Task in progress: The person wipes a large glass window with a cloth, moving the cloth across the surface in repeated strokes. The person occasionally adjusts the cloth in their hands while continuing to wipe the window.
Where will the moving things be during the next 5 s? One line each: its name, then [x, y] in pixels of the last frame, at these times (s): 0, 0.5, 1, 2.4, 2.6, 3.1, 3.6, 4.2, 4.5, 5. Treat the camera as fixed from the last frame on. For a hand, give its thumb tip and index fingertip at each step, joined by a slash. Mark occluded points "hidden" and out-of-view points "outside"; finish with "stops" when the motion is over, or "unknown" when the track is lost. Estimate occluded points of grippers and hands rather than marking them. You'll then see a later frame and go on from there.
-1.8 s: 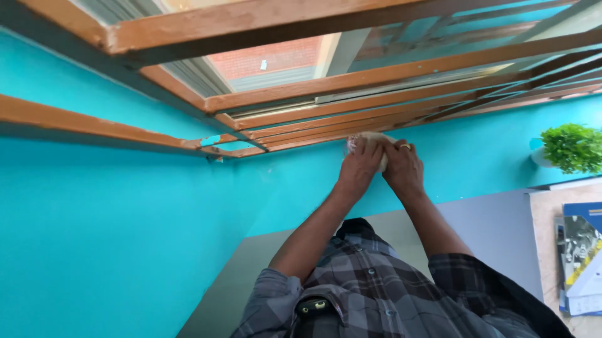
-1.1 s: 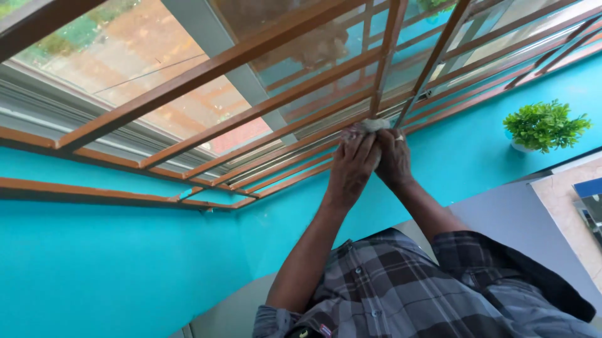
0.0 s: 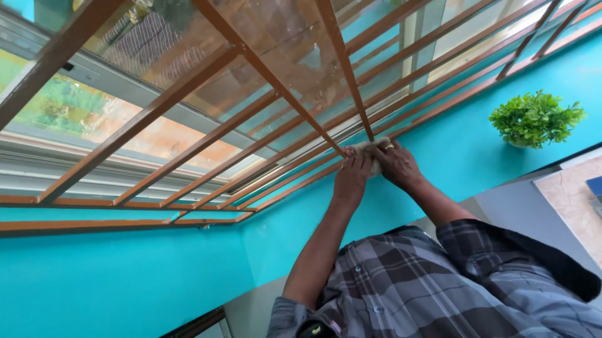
beige knitted cloth: [369, 153] [371, 162] [377, 89] [299, 109] [319, 136] [316, 135] [296, 152] [203, 212] [295, 172] [281, 182]
left hand: [361, 173]/[369, 157] [367, 188]/[371, 166] [372, 121]/[372, 95] [302, 133]/[294, 107] [320, 154]/[314, 136] [311, 163]/[301, 136] [295, 177]/[278, 148] [218, 227]/[181, 212] [295, 193]/[289, 166] [289, 206]/[276, 179]
right hand: [379, 160]/[368, 147] [383, 166]/[379, 154] [370, 114]/[385, 92] [317, 124]/[306, 98] [335, 144]/[323, 131] [327, 142]/[310, 123] [298, 161]/[288, 129] [216, 217]/[187, 194] [310, 179]/[295, 157] [293, 191]/[283, 164]

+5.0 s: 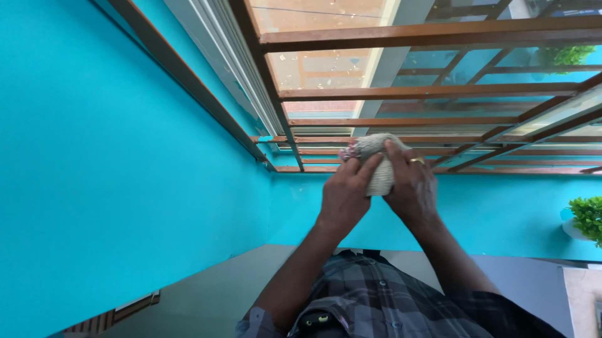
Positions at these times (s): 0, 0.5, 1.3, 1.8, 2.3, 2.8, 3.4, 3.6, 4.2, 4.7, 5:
beige knitted cloth: [375, 160] [307, 141] [321, 178] [315, 74] [217, 87] [295, 156] [247, 65] [349, 40] [584, 73] [454, 119] outside
left hand: [366, 186]/[377, 154] [311, 174]/[302, 145] [311, 193]/[308, 161] [319, 98]/[290, 59] [273, 110]/[212, 111] [317, 178]/[297, 165] [290, 113]/[231, 84] [355, 82]/[337, 18] [533, 120]/[598, 56] [445, 147]/[448, 107] outside
right hand: [379, 174]/[390, 143] [324, 162]/[308, 135] [328, 189]/[310, 169] [328, 105]/[319, 64] [238, 120]/[191, 119] [302, 172]/[290, 163] [272, 108]/[235, 98] [381, 65]/[364, 30] [574, 106]/outside [472, 140]/[463, 110] outside

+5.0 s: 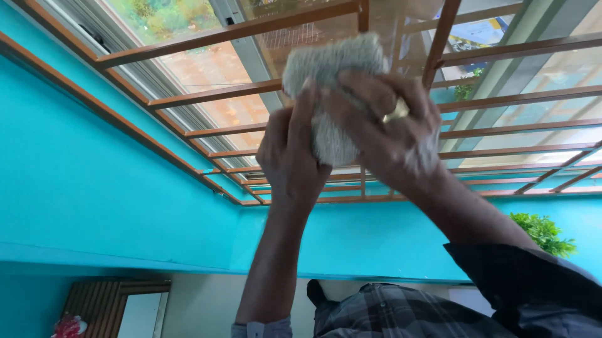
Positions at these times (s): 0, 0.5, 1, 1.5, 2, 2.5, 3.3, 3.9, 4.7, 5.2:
beige knitted cloth: [331, 92] [369, 74] [271, 58] [143, 92] [429, 20] [392, 157] [414, 152] [372, 166] [385, 201] [374, 199]
left hand: [332, 127]/[307, 92] [356, 115]/[356, 61] [262, 93]/[261, 36] [171, 121]/[118, 78] [409, 49]/outside [384, 182]/[378, 142] [403, 177]/[406, 142] [373, 188]/[362, 159] [382, 219]/[376, 186] [370, 217]/[365, 190]
right hand: [343, 111]/[332, 95] [375, 89]/[376, 57] [307, 71]/[281, 35] [162, 122]/[129, 85] [413, 26]/outside [396, 172]/[388, 154] [419, 172]/[416, 153] [390, 187]/[377, 161] [397, 208]/[383, 189] [382, 210]/[370, 194]

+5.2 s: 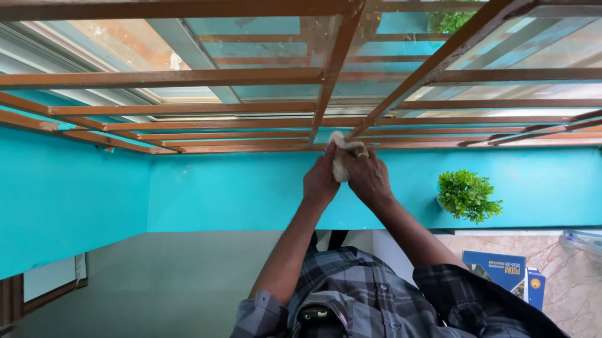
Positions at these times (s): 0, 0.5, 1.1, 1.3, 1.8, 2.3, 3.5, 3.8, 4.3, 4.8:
beige knitted cloth: [342, 153] [337, 154] [326, 152] [341, 158] [374, 160] [412, 160] [591, 126] outside outside outside
left hand: [335, 172]/[333, 140] [335, 167]/[327, 138] [317, 174]/[318, 141] [340, 181]/[337, 146] [360, 182]/[372, 148] [401, 185]/[415, 155] [550, 152]/outside outside outside [585, 123]/outside
right hand: [351, 166]/[339, 148] [346, 166]/[333, 149] [336, 168]/[329, 141] [355, 175]/[347, 150] [375, 176]/[381, 149] [418, 182]/[422, 156] [595, 149]/outside outside outside outside

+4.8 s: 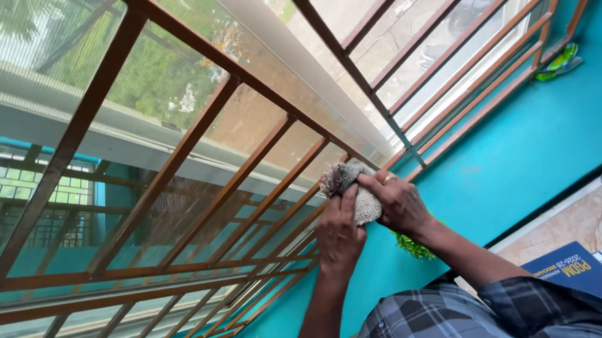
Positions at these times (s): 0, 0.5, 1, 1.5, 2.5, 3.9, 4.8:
beige knitted cloth: [354, 190] [237, 110] [334, 180] [303, 223] [247, 262] [268, 257] [296, 265]
left hand: [349, 212]/[352, 177] [249, 142]/[222, 115] [339, 207]/[325, 170] [319, 244]/[289, 217] [276, 270]/[232, 265] [283, 282]/[264, 260] [306, 285]/[286, 264]
right hand: [360, 196]/[357, 172] [257, 136]/[244, 97] [349, 188]/[336, 165] [317, 227]/[298, 208] [266, 272]/[233, 259] [284, 266]/[266, 245] [317, 266]/[296, 253]

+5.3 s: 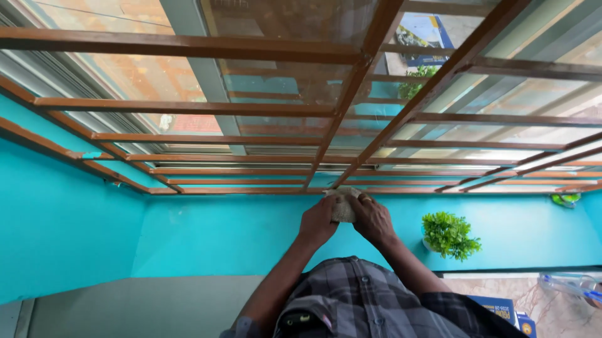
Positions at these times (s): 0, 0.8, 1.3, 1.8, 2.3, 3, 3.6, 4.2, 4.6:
beige knitted cloth: [343, 203] [346, 199] [316, 179] [338, 180] [344, 195] [394, 178] [414, 181] [437, 184] [465, 185]
left hand: [337, 220]/[337, 195] [333, 225]/[340, 193] [309, 200]/[308, 165] [330, 201]/[331, 158] [344, 220]/[340, 178] [385, 201]/[384, 160] [411, 204]/[410, 159] [424, 187]/[435, 155] [447, 187]/[468, 157]
right hand: [356, 208]/[349, 191] [355, 212]/[355, 192] [327, 206]/[324, 162] [342, 203]/[347, 157] [357, 214]/[357, 176] [408, 196]/[415, 159] [432, 193]/[432, 160] [446, 182]/[445, 156] [472, 190]/[473, 162]

